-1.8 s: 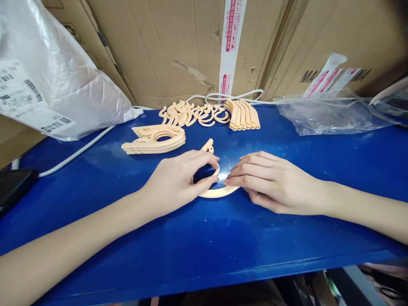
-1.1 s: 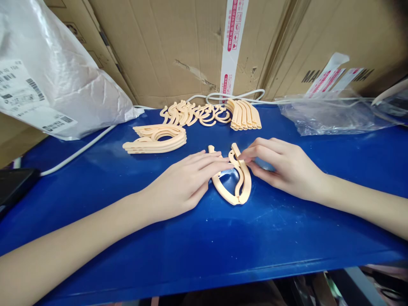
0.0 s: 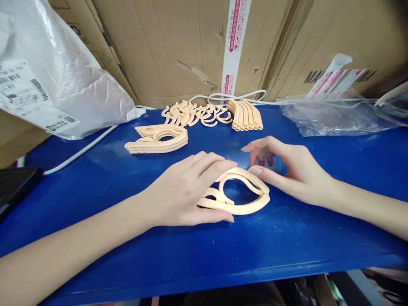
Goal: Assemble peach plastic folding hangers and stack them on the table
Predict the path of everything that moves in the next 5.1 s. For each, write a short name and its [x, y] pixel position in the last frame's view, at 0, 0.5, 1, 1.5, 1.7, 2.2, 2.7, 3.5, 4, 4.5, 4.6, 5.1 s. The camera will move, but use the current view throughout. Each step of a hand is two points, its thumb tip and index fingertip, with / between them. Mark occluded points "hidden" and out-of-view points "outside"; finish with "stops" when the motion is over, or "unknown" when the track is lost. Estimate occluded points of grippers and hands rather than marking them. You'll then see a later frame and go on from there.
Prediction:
peach folding hanger: [231, 191] [228, 177] [225, 175] [225, 179] [225, 180] [225, 183] [225, 185] [187, 119] [156, 127] [157, 131] stops
left hand: [234, 218]/[235, 167] [233, 204]/[229, 155] [232, 205]/[228, 152] [231, 206]/[225, 154] [232, 207]/[227, 155] [234, 214]/[227, 158] [232, 213]/[227, 158] [200, 153]/[194, 88] [164, 140]/[167, 113] [162, 140]/[165, 119] [162, 142]/[167, 120] [166, 143]/[168, 120]
right hand: [250, 172]/[245, 158] [252, 166]/[258, 178] [250, 170]/[256, 182] [249, 173]/[253, 184] [249, 176]/[253, 185] [248, 180]/[258, 188] [247, 184]/[261, 190] [253, 156]/[247, 159] [247, 174]/[235, 160] stops

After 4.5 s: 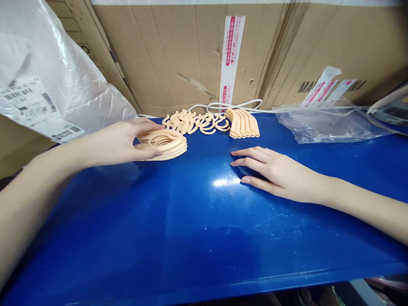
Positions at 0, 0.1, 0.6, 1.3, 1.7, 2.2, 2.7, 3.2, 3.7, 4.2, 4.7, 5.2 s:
left hand: [162, 149]/[166, 129] [163, 150]/[167, 129] [166, 152]/[169, 130] [168, 150]/[168, 129] [152, 157]/[150, 121] [139, 158]/[142, 124] unknown
right hand: [244, 181]/[232, 168] [244, 181]/[232, 168] [244, 181]/[232, 168] [244, 181]/[232, 168] [243, 181]/[232, 167] [244, 181]/[232, 168] [244, 182]/[233, 168] [244, 182]/[232, 168] [244, 181]/[233, 167] [244, 181]/[232, 167] [250, 154]/[243, 138] [257, 129]/[257, 119]

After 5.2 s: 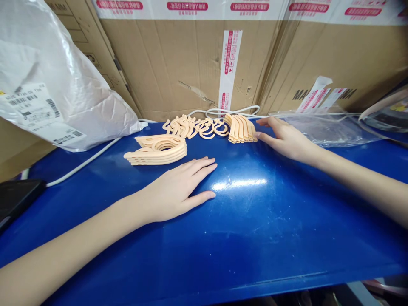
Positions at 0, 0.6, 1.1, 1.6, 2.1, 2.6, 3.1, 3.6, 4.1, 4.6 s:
long peach hanger arm: hidden hidden hidden [250, 127] [251, 162] [235, 190] [234, 192] stops
long peach hanger arm: hidden hidden hidden [253, 126] [252, 159] [236, 185] [235, 186] stops
right hand: [255, 134]/[255, 125] [240, 121]/[251, 115] [240, 120]/[249, 116] [244, 121]/[251, 115] [247, 162]/[238, 150] [238, 195]/[227, 184] [235, 197]/[224, 184] [233, 199]/[225, 185] [234, 171]/[230, 163] [217, 135]/[216, 127]

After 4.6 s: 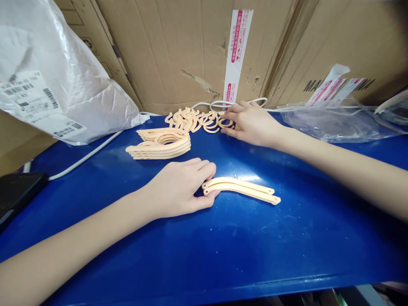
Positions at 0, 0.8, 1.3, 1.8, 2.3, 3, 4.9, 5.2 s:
peach hanger hook: hidden [221, 122] [224, 113] [213, 147] [204, 159] [205, 154] [208, 154] [217, 166]
pair of short peach hanger connectors: hidden hidden hidden hidden hidden hidden [166, 97] [210, 70]
left hand: [214, 190]/[205, 186] [214, 190]/[205, 187] [215, 190]/[204, 187] [214, 186]/[196, 189] [212, 191]/[193, 190] [205, 146]/[183, 149] [182, 95]/[167, 86] [223, 65]/[205, 66]
right hand: [223, 129]/[222, 120] [226, 120]/[220, 121] [229, 112]/[225, 113] [221, 150]/[217, 154] [213, 173]/[208, 172] [216, 168]/[210, 171] [216, 157]/[213, 160] [239, 101]/[230, 99]

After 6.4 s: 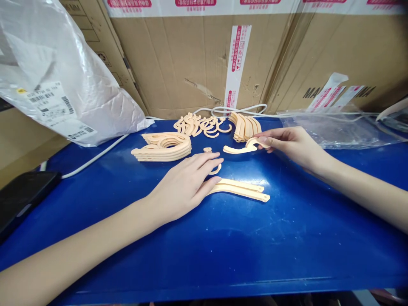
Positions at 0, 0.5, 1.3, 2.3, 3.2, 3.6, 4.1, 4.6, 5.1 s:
peach hanger hook: [212, 167] [207, 164] [210, 166] [214, 166] [242, 171] [244, 154] [235, 161] stops
pair of short peach hanger connectors: [243, 148] [237, 154] [235, 157] [231, 158] stops
left hand: [220, 180]/[224, 164] [219, 183]/[223, 171] [206, 171]/[213, 171] [213, 177]/[214, 173] [222, 196]/[228, 178] [220, 194]/[215, 191] [219, 193]/[213, 192] [216, 196]/[210, 199] [217, 196]/[211, 201]
right hand: [257, 140]/[253, 141] [250, 148]/[247, 148] [251, 150]/[245, 149] [253, 162]/[244, 154] [245, 164]/[243, 169] [242, 159]/[243, 167] [236, 171]/[239, 175] [237, 171]/[241, 178] [236, 172]/[239, 175]

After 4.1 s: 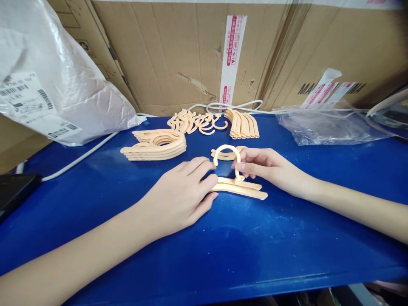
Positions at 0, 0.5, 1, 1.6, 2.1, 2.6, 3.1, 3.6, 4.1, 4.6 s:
long peach hanger arm: [231, 190] [231, 193] [231, 193] [232, 194] [221, 177] [194, 175] [199, 190] [199, 186] [200, 171] [205, 174]
peach hanger hook: [233, 157] [231, 159] [232, 158] [232, 158] [234, 156] [236, 153] [246, 152] [246, 148] [241, 151] [245, 151]
left hand: [216, 192]/[210, 191] [213, 195]/[206, 199] [214, 195]/[208, 200] [216, 195]/[211, 197] [212, 175]/[206, 175] [205, 160]/[195, 179] [216, 190]/[198, 192] [215, 186]/[200, 183] [205, 173]/[200, 177] [211, 179]/[212, 171]
right hand: [234, 168]/[237, 173] [234, 169]/[239, 176] [233, 169]/[237, 173] [234, 169]/[238, 174] [236, 166]/[236, 171] [237, 164]/[237, 167] [239, 163]/[247, 155] [244, 160]/[235, 129] [238, 167]/[231, 162] [238, 165]/[234, 164]

